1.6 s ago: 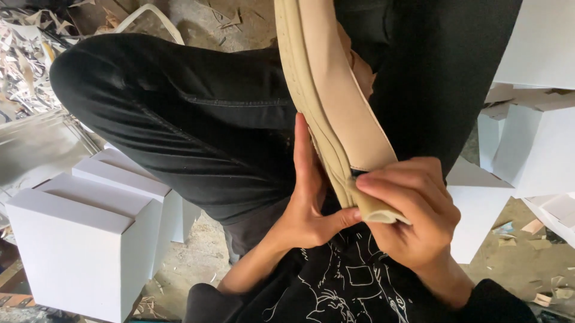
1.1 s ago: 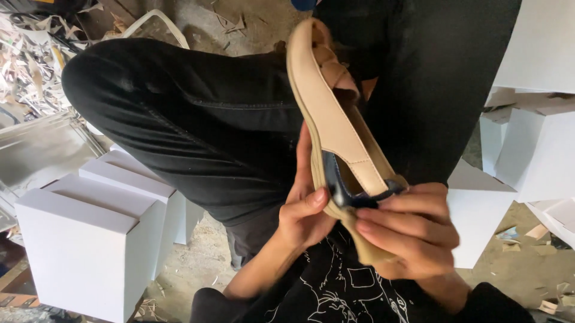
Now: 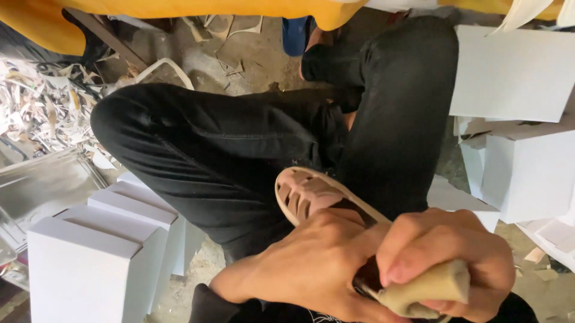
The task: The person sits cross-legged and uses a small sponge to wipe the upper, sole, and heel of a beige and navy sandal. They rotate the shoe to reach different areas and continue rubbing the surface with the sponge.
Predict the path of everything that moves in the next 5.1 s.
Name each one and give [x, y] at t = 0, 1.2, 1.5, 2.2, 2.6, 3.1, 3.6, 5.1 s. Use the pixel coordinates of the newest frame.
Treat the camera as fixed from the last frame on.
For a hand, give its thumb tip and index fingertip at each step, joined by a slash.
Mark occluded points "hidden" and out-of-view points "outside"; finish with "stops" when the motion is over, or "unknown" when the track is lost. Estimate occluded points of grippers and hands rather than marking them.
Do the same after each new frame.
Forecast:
beige and navy sandal: [337, 206] [372, 168] [365, 175] [363, 173] [355, 177] [359, 185] [337, 177] [352, 196]
rolled beige sponge: [427, 287] [404, 259] [434, 237] [417, 219] [423, 221] [435, 229] [385, 221] [456, 216]
left hand: [401, 321]/[390, 264] [386, 216]/[397, 217] [399, 215]/[406, 208] [388, 207]/[392, 211] [392, 222]/[402, 214] [380, 211]/[391, 196] [364, 202]/[375, 195] [365, 218]/[340, 241]
right hand: [424, 292]/[392, 274] [378, 236]/[385, 232] [402, 214]/[420, 210] [386, 200]/[399, 194] [401, 199]/[417, 198] [410, 222]/[423, 208] [366, 199]/[378, 201] [443, 216]/[451, 188]

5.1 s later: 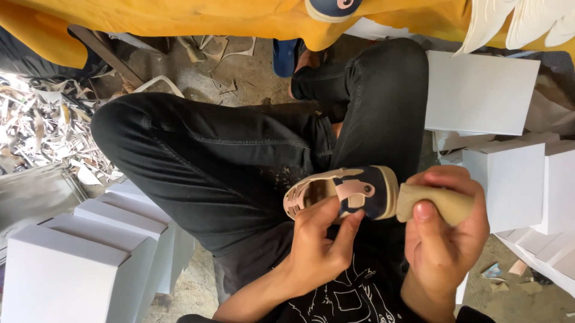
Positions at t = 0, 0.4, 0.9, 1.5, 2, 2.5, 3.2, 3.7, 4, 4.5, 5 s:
beige and navy sandal: [343, 191] [335, 213] [337, 220] [343, 210] [344, 214] [348, 214] [337, 179] [324, 192] [293, 192] [286, 198] [285, 192]
rolled beige sponge: [436, 204] [386, 250] [364, 268] [364, 261] [366, 263] [416, 246] [369, 204] [385, 186] [347, 219] [335, 194] [313, 231]
left hand: [356, 212]/[333, 234] [344, 237]/[357, 227] [340, 243]/[351, 240] [339, 246]/[348, 244] [349, 254]/[347, 265] [327, 236]/[341, 239] [347, 219]/[338, 230] [345, 248]/[315, 234] [326, 229]/[306, 226] [287, 227]/[285, 227] [288, 223]/[288, 226]
right hand: [424, 204]/[431, 180] [368, 242]/[373, 233] [351, 252]/[353, 251] [359, 249]/[359, 241] [358, 247]/[356, 236] [400, 234]/[391, 228] [353, 186]/[364, 180] [372, 188]/[374, 175] [337, 217]/[334, 208] [322, 194]/[321, 186] [333, 234]/[299, 222]

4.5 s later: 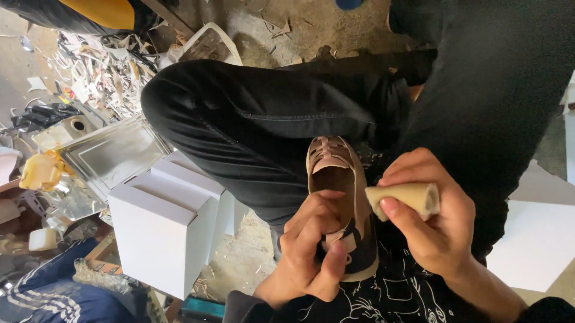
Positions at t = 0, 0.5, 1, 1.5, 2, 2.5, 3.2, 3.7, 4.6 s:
beige and navy sandal: [340, 205] [340, 196] [343, 192] [345, 191] [348, 205] [342, 201] [341, 207] stops
rolled beige sponge: [404, 199] [371, 253] [371, 250] [371, 256] [454, 180] [371, 245] [382, 214] [376, 244] [378, 253]
left hand: [338, 245]/[337, 237] [340, 239]/[341, 235] [347, 232]/[345, 234] [340, 228]/[345, 226] [335, 235]/[331, 234] [328, 231]/[326, 231] [324, 238]/[323, 237] [329, 230]/[323, 234] [327, 230]/[321, 232]
right hand: [387, 199]/[387, 186] [397, 270]/[354, 233] [397, 266]/[355, 231] [393, 269]/[353, 232] [435, 175]/[443, 163] [369, 230]/[352, 223] [371, 205]/[361, 198] [359, 235]/[354, 228] [362, 245]/[355, 233]

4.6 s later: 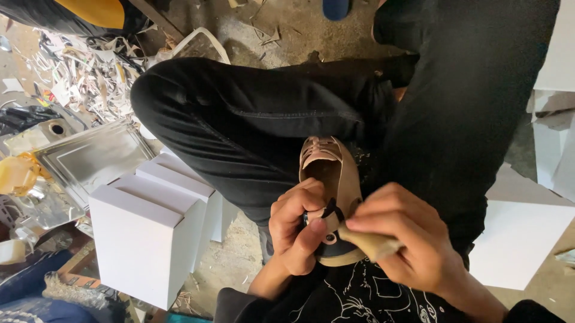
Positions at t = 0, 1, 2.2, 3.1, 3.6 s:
beige and navy sandal: [332, 196] [333, 196] [347, 202] [335, 190] [310, 162]
rolled beige sponge: [370, 242] [375, 203] [443, 134] [414, 165] [421, 168]
left hand: [321, 220]/[315, 224] [321, 216]/[316, 221] [325, 316]/[320, 291] [256, 223]/[270, 223] [211, 144]/[216, 140]
right hand: [355, 236]/[348, 224] [358, 203]/[352, 191] [426, 123]/[436, 120] [405, 168]/[399, 138] [413, 166]/[402, 140]

